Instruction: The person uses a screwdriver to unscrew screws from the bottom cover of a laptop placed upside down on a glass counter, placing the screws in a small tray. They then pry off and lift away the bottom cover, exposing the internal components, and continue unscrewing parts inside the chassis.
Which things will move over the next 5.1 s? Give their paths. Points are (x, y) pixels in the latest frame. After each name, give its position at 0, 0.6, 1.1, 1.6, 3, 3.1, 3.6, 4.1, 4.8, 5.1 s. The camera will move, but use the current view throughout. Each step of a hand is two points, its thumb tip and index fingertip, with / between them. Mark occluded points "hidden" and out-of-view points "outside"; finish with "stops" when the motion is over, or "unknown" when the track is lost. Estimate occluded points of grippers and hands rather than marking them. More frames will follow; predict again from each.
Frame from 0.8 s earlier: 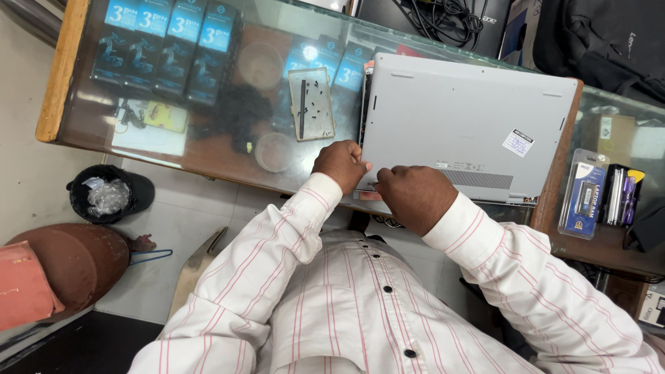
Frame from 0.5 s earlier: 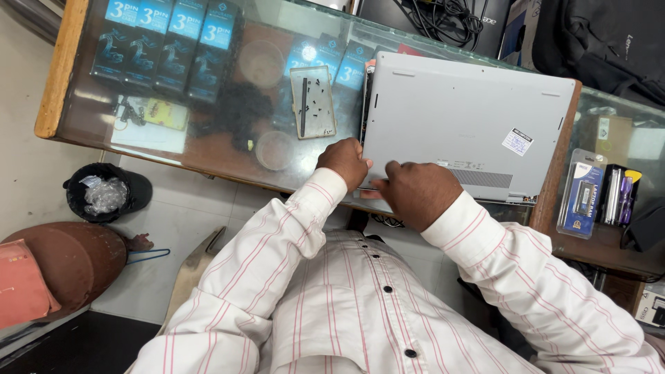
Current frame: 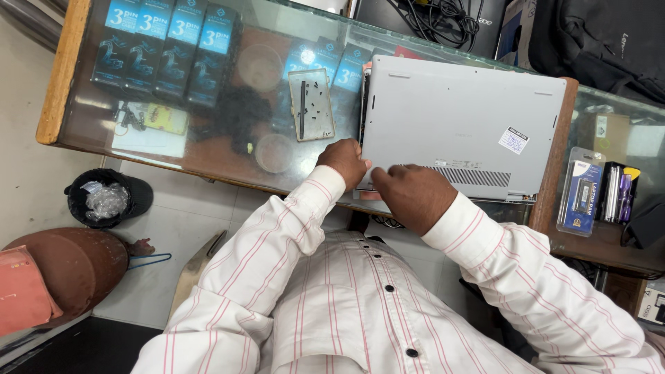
silver laptop bottom cover: (461, 128) (460, 128) (453, 132) (449, 131) (480, 118) (485, 114) (534, 92) (593, 79) (593, 75) (581, 81)
black screwdriver with red cap: hidden hidden hidden (442, 172) (603, 140) (608, 129) hidden hidden outside outside
left hand: (370, 164)/(357, 160) (371, 164)/(358, 162) (370, 162)/(358, 164) (372, 158)/(361, 160) (384, 126)/(387, 133) (388, 120)/(391, 128) (424, 88)/(421, 115) (463, 73)/(459, 106) (356, 59)/(377, 101) (330, 56)/(357, 108)
right hand: (386, 194)/(384, 181) (386, 196)/(376, 174) (392, 197)/(379, 180) (445, 183)/(446, 171) (602, 136)/(585, 129) (609, 128)/(585, 120) outside/(638, 109) outside outside outside

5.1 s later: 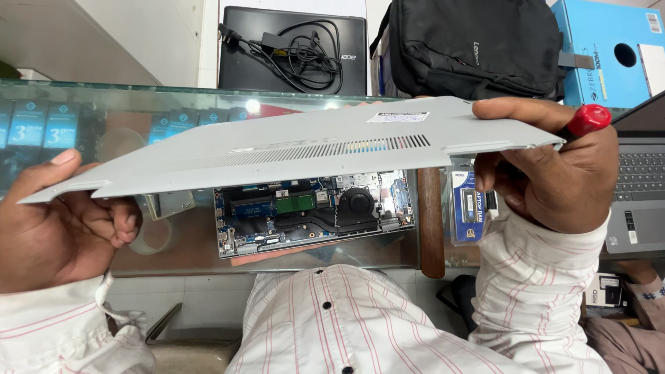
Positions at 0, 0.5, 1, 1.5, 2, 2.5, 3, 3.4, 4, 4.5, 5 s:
silver laptop bottom cover: (301, 135) (299, 132) (190, 124) (91, 159) outside outside outside outside outside (9, 217) (9, 217)
black screwdriver with red cap: (569, 132) (550, 145) (413, 113) (275, 130) (293, 139) (337, 214) (280, 260) (257, 253) (249, 243) (258, 269) (240, 284)
left hand: (62, 158)/(124, 198) (58, 167)/(114, 191) outside/(31, 222) outside outside outside outside/(21, 297) outside/(20, 302) outside/(17, 303) (145, 297)/(144, 310) (175, 279)/(170, 286)
right hand: (512, 132)/(491, 109) (485, 140)/(475, 124) (377, 125)/(362, 117) (247, 145)/(237, 113) (278, 145)/(276, 131) (334, 213)/(335, 210) (282, 256)/(282, 252) (255, 248)/(257, 243) (245, 238)/(253, 238) (263, 274)/(258, 262) (242, 303)/(223, 284)

